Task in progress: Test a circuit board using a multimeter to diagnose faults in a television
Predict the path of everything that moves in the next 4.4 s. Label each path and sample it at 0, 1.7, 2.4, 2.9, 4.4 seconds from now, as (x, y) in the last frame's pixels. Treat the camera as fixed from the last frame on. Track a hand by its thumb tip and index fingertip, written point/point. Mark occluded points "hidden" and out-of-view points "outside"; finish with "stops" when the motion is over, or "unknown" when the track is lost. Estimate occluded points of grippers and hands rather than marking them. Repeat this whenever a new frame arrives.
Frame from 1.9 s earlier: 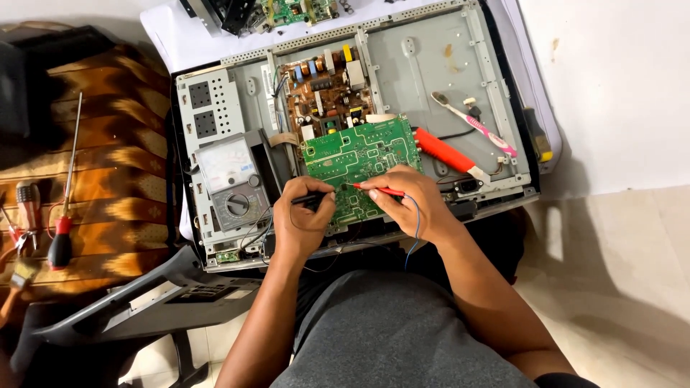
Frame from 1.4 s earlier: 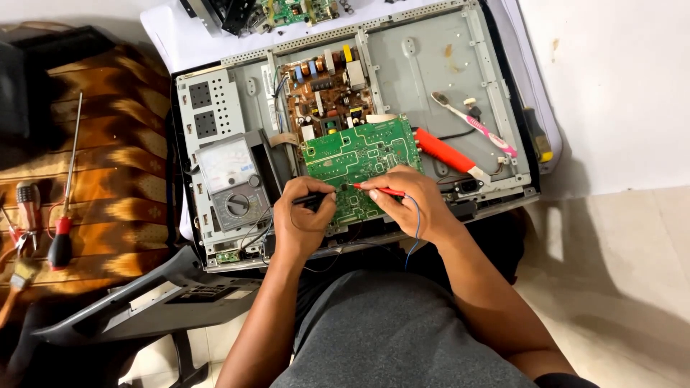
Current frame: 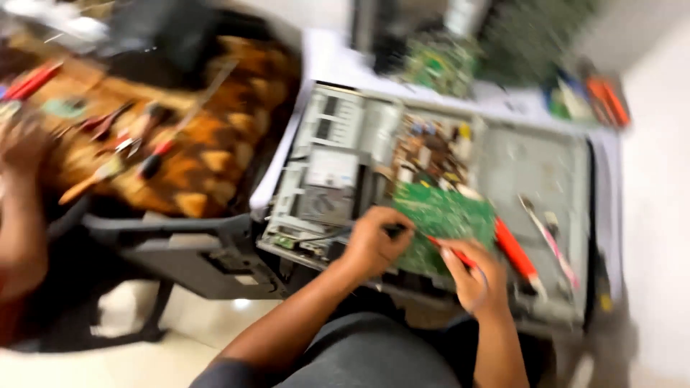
red multimeter probe: (456, 253) (495, 252) (485, 254) (488, 258) (497, 241)
black multimeter probe: (395, 230) (404, 214) (401, 209) (399, 209) (391, 219)
left hand: (410, 233)/(413, 229) (414, 221)/(419, 215) (416, 223)/(416, 212) (415, 223)/(414, 213) (409, 218)/(408, 212)
right hand: (446, 252)/(439, 244) (475, 244)/(479, 235) (472, 245)/(473, 237) (472, 248)/(468, 230) (499, 234)/(493, 232)

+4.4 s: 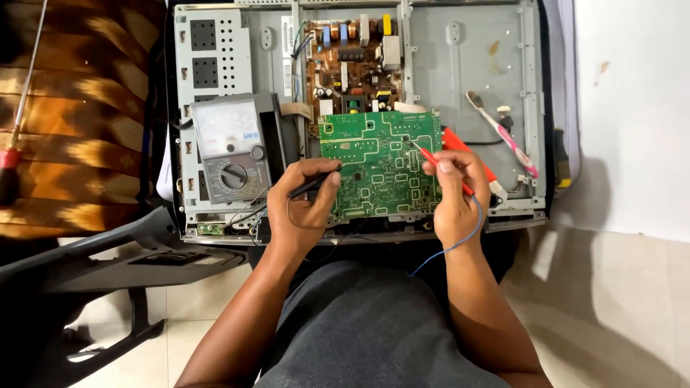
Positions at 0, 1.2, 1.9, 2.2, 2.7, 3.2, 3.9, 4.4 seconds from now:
red multimeter probe: (443, 170) (418, 197) (416, 198) (412, 197) (413, 199) (412, 200) (435, 190) (433, 184)
black multimeter probe: (314, 182) (344, 196) stops
left hand: (336, 174)/(332, 166) (364, 189)/(365, 180) stops
right hand: (444, 162)/(437, 159) (402, 190)/(403, 190) (397, 192)/(398, 192) (394, 193)/(395, 193) (394, 194)/(395, 192) (394, 193)/(395, 193) (420, 182)/(420, 178) (419, 182)/(418, 175)

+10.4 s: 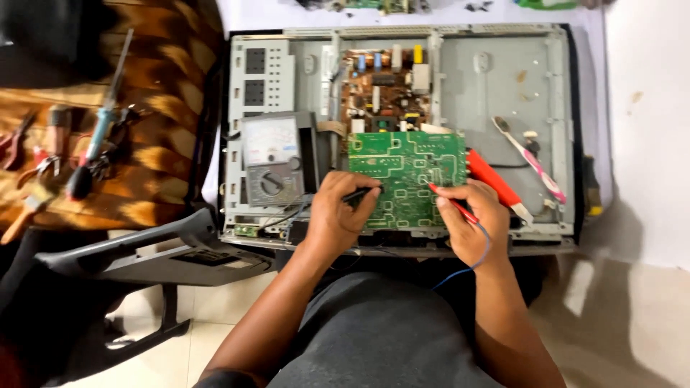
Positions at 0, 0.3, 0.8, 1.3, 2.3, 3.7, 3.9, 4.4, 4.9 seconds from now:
left hand: (376, 191)/(377, 186) (375, 188)/(378, 182) (378, 188)/(376, 181) (375, 186)/(376, 179) (378, 186)/(377, 181) (379, 186)/(377, 179) (379, 185)/(377, 179) (380, 186)/(378, 180) (390, 198)/(390, 193)

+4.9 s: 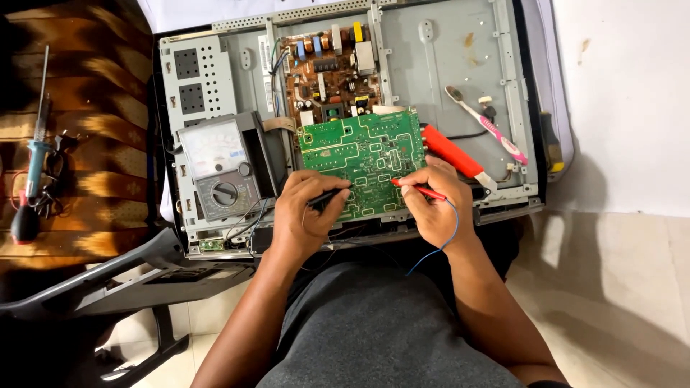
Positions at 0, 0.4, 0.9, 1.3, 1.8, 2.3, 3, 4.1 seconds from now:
red multimeter probe: (419, 190) (421, 191) (420, 190) (420, 189) (420, 191) (418, 196) (396, 209) (394, 210)
black multimeter probe: (326, 195) (327, 197) (327, 199) (326, 197) (327, 197) (326, 195) (344, 174) (352, 181)
left hand: (347, 191)/(345, 185) (348, 193)/(347, 186) (347, 194)/(345, 188) (344, 189)/(345, 183) (347, 194)/(346, 186) (348, 194)/(347, 189) (365, 174)/(366, 166) (371, 184)/(369, 176)
right hand: (404, 187)/(402, 185) (406, 187)/(404, 183) (405, 188)/(404, 184) (405, 187)/(404, 183) (405, 188)/(403, 183) (403, 191)/(402, 190) (385, 207)/(385, 207) (385, 206)/(381, 203)

